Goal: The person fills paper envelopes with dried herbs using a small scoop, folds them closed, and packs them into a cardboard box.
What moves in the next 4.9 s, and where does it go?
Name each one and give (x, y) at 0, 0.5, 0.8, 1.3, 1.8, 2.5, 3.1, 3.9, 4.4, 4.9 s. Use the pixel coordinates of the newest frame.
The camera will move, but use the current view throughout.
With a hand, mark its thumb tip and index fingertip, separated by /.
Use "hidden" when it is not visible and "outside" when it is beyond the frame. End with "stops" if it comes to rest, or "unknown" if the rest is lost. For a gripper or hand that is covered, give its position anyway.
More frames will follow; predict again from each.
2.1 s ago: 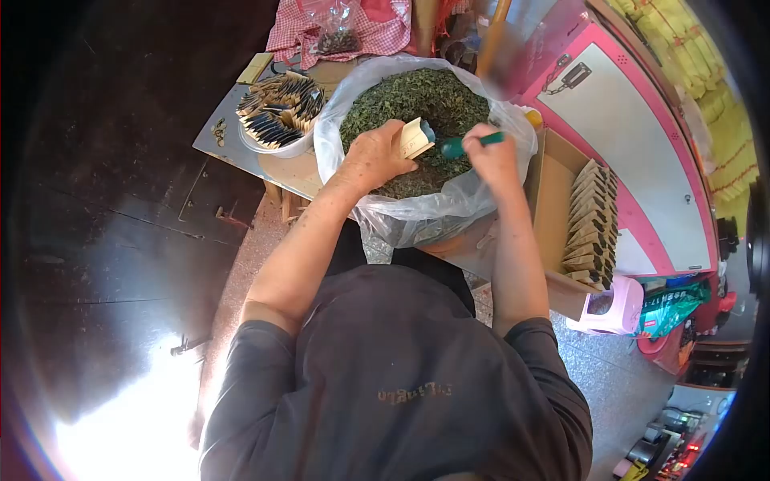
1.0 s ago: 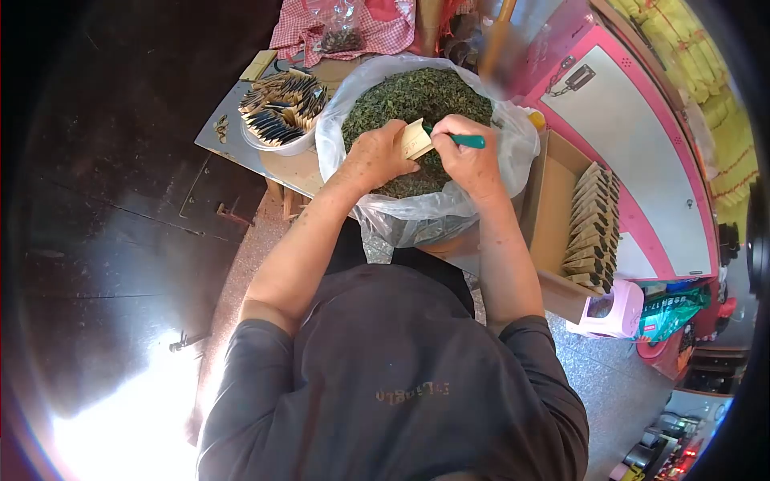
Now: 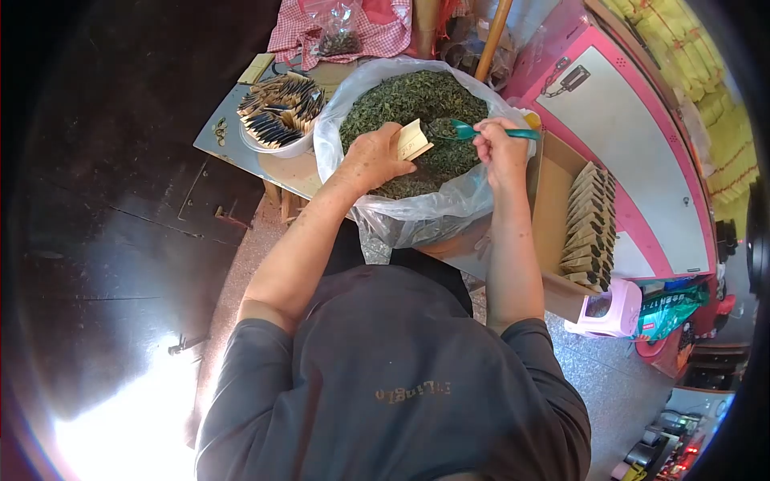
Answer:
green plastic scoop: (484, 132) (475, 129) (444, 171) stops
tan paper envelope: (413, 141) (410, 140) (414, 129) (430, 134) (435, 138) (488, 194) (606, 288) (588, 281) stops
left hand: (411, 169)/(399, 131) (410, 168)/(396, 129) (423, 156)/(405, 118) (440, 161)/(432, 119) (449, 156)/(452, 141) (493, 222)/(491, 216) (518, 241)/(534, 216) (589, 222)/(572, 215) (606, 234)/(587, 218) (602, 231)/(583, 215)
right hand: (485, 127)/(478, 128) (473, 126)/(470, 125) (459, 146)/(451, 130) (452, 139)/(449, 126) (466, 133)/(455, 114) (532, 219)/(538, 221) (609, 291)/(612, 289) (597, 288)/(600, 286) stops

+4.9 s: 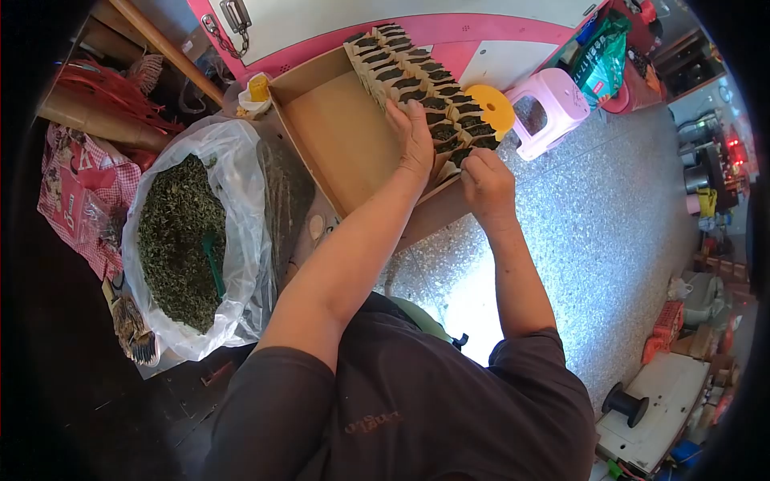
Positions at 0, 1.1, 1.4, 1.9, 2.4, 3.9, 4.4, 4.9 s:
left hand: (411, 99)/(387, 98) (371, 84)/(394, 92) (357, 93)/(370, 98) (271, 171)/(299, 146) (203, 255)/(238, 217) (188, 284)/(225, 256) (191, 296)/(227, 262) (194, 304)/(219, 276)
right hand: (466, 169)/(468, 168) (404, 186)/(394, 164) (412, 168)/(416, 144) (397, 149)/(402, 126) (382, 132)/(390, 108) (347, 92)/(350, 70) (334, 82)/(338, 62) (337, 70)/(341, 57)

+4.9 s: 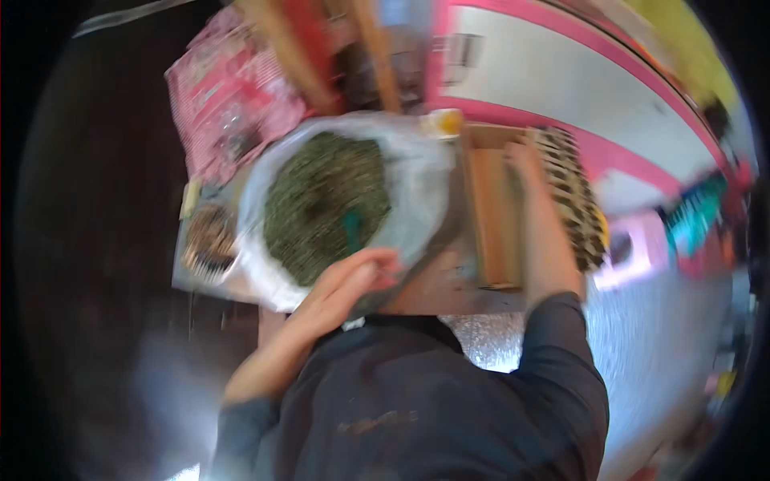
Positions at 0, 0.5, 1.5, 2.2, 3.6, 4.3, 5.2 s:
tan paper envelope: (190, 198) (190, 198) (191, 194) (183, 202) (327, 240) (344, 226) (342, 237)
left hand: (371, 267)/(394, 257) (234, 283)/(232, 277) (186, 229)/(184, 226) (154, 226)/(152, 225) (320, 261)/(315, 243) (324, 261)/(323, 245) (317, 285)/(308, 247)
right hand: (510, 144)/(514, 134) (512, 160)/(514, 140) (452, 242)/(443, 229) (454, 239)/(445, 228) (301, 273)/(269, 261) (311, 272)/(294, 262) (327, 303)/(313, 267)

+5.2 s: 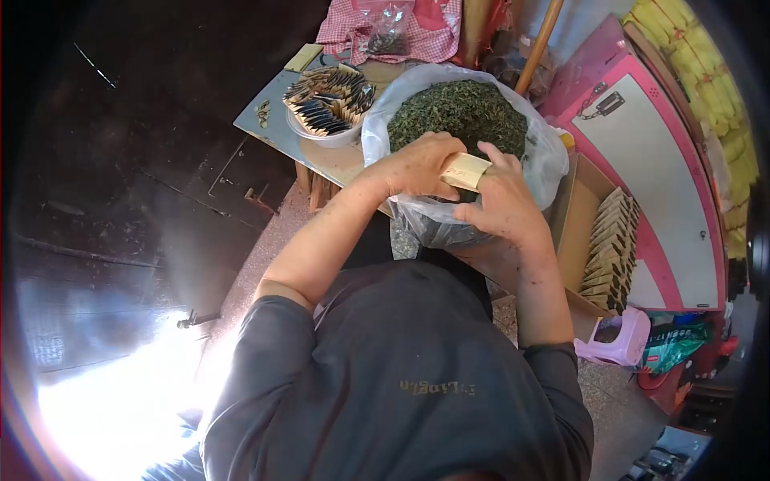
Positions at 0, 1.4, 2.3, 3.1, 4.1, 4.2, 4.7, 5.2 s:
green plastic scoop: (476, 174) (476, 174) (497, 157) (482, 168) stops
tan paper envelope: (464, 172) (453, 149) (434, 142) (450, 125) (452, 125) (451, 126) (447, 125) (439, 124)
left hand: (451, 195)/(464, 158) (441, 172)/(451, 137) (429, 162)/(445, 131) (447, 148)/(461, 118) (448, 148)/(463, 122) (448, 148)/(461, 122) (445, 148)/(456, 121) (438, 147)/(449, 117)
right hand: (464, 214)/(462, 176) (490, 189)/(481, 153) (491, 165)/(492, 161) (477, 172)/(481, 176) (478, 176)/(481, 180) stops

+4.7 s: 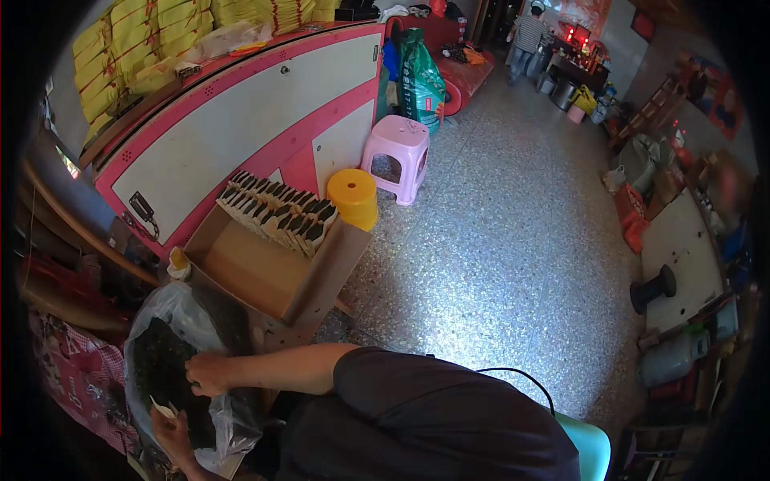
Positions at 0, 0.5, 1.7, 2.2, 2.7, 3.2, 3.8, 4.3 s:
green plastic scoop: (195, 385) (195, 385) hidden (179, 367) (183, 343) (186, 342) (193, 354) (196, 354)
tan paper envelope: (164, 410) (165, 413) (166, 412) (166, 423) (169, 405) (167, 389) (163, 394) (168, 414)
left hand: (181, 415)/(160, 399) (182, 417)/(159, 401) (188, 423)/(172, 420) (181, 428)/(160, 422) (183, 411)/(166, 404) (178, 392)/(167, 393) (175, 400)/(155, 390) (183, 419)/(160, 412)
right hand: (197, 391)/(202, 384) (198, 390)/(204, 383) (190, 356)/(194, 352) (171, 361)/(178, 369) (175, 352)/(181, 359) (181, 344)/(191, 352) (190, 363)/(197, 364) (193, 366)/(205, 368)

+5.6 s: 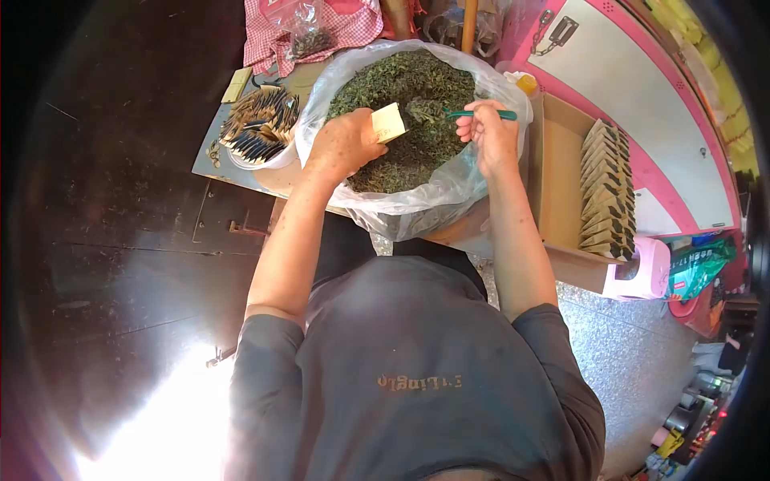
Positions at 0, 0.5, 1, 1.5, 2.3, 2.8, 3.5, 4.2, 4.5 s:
green plastic scoop: (461, 114) (453, 117) (434, 123) (462, 110) (470, 103) (464, 98) (431, 114) (445, 110) (439, 111)
tan paper envelope: (386, 124) (400, 124) (416, 123) (398, 123) (399, 122) (404, 120) (407, 121) (407, 121) (404, 116)
left hand: (380, 149)/(371, 120) (391, 147)/(378, 126) (421, 142)/(409, 114) (410, 146)/(393, 110) (411, 146)/(392, 110) (411, 145)/(394, 116) (411, 149)/(394, 115) (398, 143)/(386, 115) (401, 147)/(380, 125)
right hand: (479, 109)/(468, 107) (465, 112)/(455, 110) (430, 125)/(428, 120) (471, 104)/(462, 104) (485, 96)/(473, 96) (481, 90)/(467, 91) (427, 113)/(423, 114) (449, 103)/(439, 105) (438, 103)/(430, 105)

